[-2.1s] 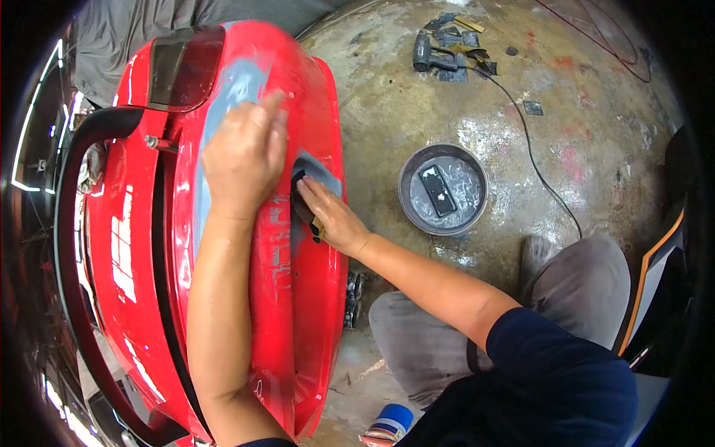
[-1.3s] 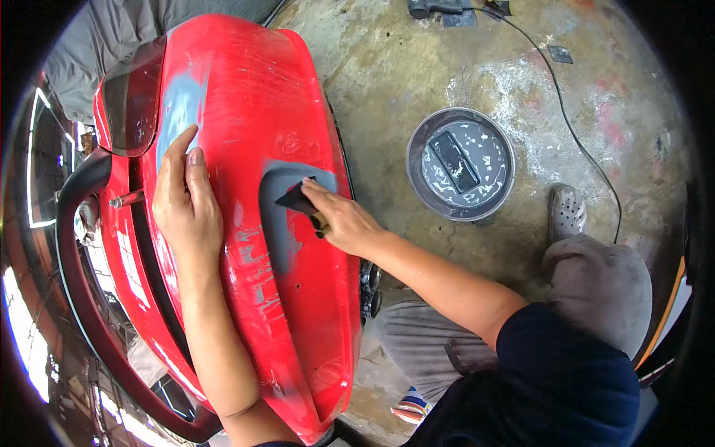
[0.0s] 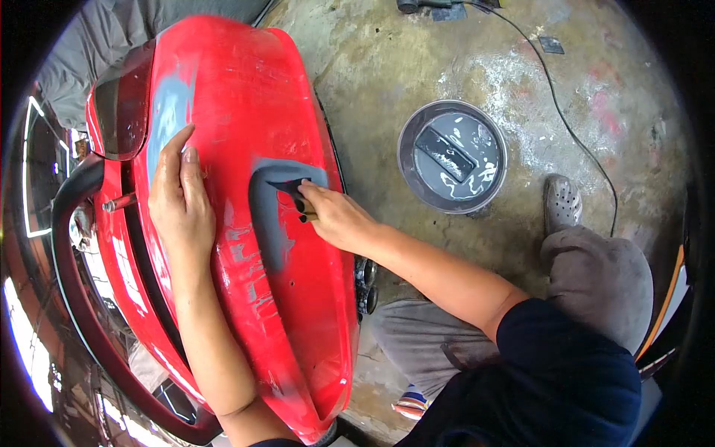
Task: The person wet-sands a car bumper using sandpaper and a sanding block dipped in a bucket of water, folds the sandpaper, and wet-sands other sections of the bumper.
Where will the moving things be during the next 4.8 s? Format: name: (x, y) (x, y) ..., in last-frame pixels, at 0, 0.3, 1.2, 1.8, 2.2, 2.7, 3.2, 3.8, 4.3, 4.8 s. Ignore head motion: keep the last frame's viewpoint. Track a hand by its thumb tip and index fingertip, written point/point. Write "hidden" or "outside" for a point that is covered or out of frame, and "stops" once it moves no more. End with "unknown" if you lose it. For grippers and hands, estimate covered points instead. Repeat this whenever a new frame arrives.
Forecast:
black sandpaper with yellow backing: (296, 196) (287, 203) (293, 203) (271, 244) (277, 228) (267, 244) (267, 214) (267, 225) (280, 270) (265, 223)
left hand: (187, 150)/(188, 129) (187, 152)/(189, 129) (189, 151)/(191, 130) (191, 151)/(191, 130) (194, 150)/(191, 128) (195, 149)/(193, 126) (197, 152)/(195, 130) stops
right hand: (316, 212)/(299, 186) (314, 213)/(295, 189) (315, 215)/(301, 188) (287, 260)/(275, 210) (266, 243)/(270, 201) (265, 262)/(274, 215) (262, 234)/(272, 195) (268, 245)/(269, 198) (278, 282)/(273, 234) (264, 241)/(265, 193)

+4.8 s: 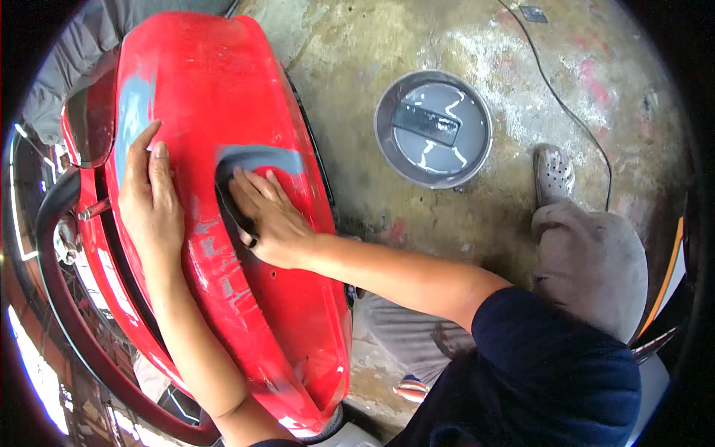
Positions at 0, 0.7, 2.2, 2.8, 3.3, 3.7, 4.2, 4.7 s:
black sandpaper with yellow backing: (237, 212) (247, 216) (251, 202) (381, 105) (436, 140) (429, 122) (236, 143) (232, 124)
left hand: (158, 147)/(155, 125) (159, 147)/(158, 129) (158, 146)/(156, 126) (161, 149)/(152, 128) (158, 157)/(155, 145) (204, 159)/(192, 135) (232, 166)/(232, 141) (223, 158)/(244, 162)
right hand: (237, 232)/(235, 182) (268, 217)/(239, 185) (278, 201)/(259, 172) (393, 125)/(389, 105) (439, 125)/(445, 104) (426, 110)/(426, 99) (222, 138)/(208, 70) (236, 104)/(226, 99)

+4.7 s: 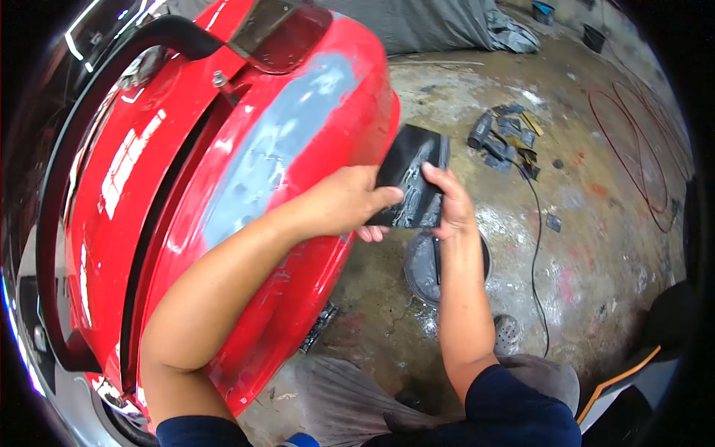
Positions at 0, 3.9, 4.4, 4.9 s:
black sandpaper with yellow backing: (410, 179) hidden hidden (361, 213)

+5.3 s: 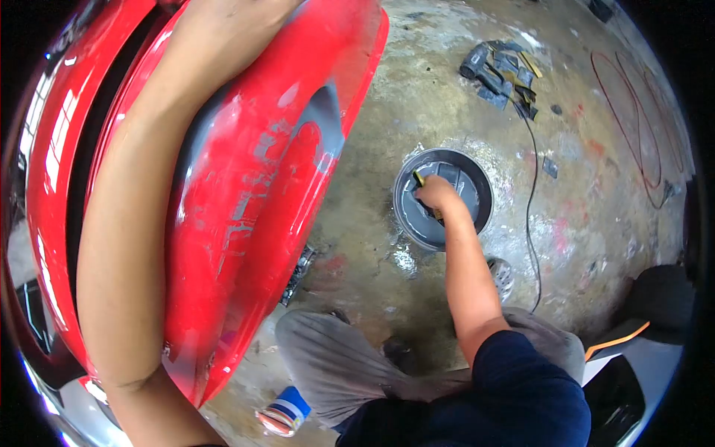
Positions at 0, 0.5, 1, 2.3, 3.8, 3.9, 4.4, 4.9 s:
black sandpaper with yellow backing: (422, 188) (360, 153) (352, 154) (360, 135) (439, 186) (439, 196) (386, 127) hidden
right hand: (414, 194)/(422, 189) (354, 140)/(355, 146) (342, 146)/(343, 154) (345, 138)/(354, 140) (432, 184)/(431, 186) (440, 189)/(438, 190) (384, 105)/(378, 111) unknown

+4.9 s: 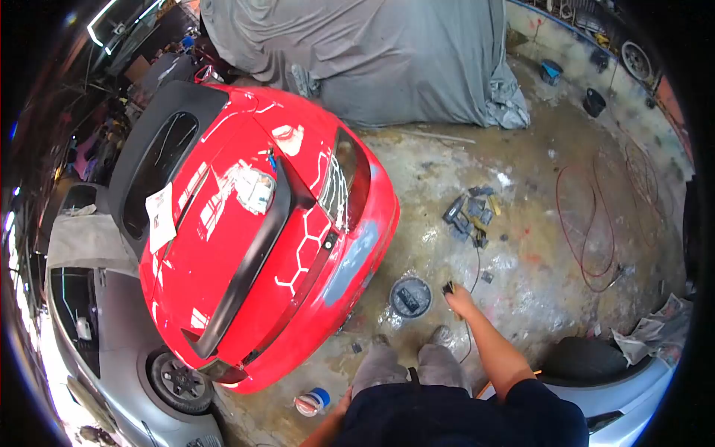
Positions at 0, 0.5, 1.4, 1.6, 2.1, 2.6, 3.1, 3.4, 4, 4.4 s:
black sandpaper with yellow backing: (449, 289) (479, 361) (386, 436) (380, 442) outside outside (365, 439) (360, 408) (362, 386) (361, 398)
left hand: (354, 382)/(358, 383) (346, 346)/(345, 347) (424, 330)/(437, 311) (436, 375)/(450, 356) (462, 410)/(468, 397) (478, 412)/(482, 401) (487, 393)/(489, 385) (492, 384)/(492, 377) (496, 375)/(495, 370) outside
right hand: (446, 294)/(449, 290) (474, 362)/(477, 359) (385, 435)/(385, 435) (376, 440)/(375, 439) outside outside (365, 440)/(361, 437) (362, 407)/(357, 403) (364, 391)/(362, 388) (361, 401)/(359, 399)

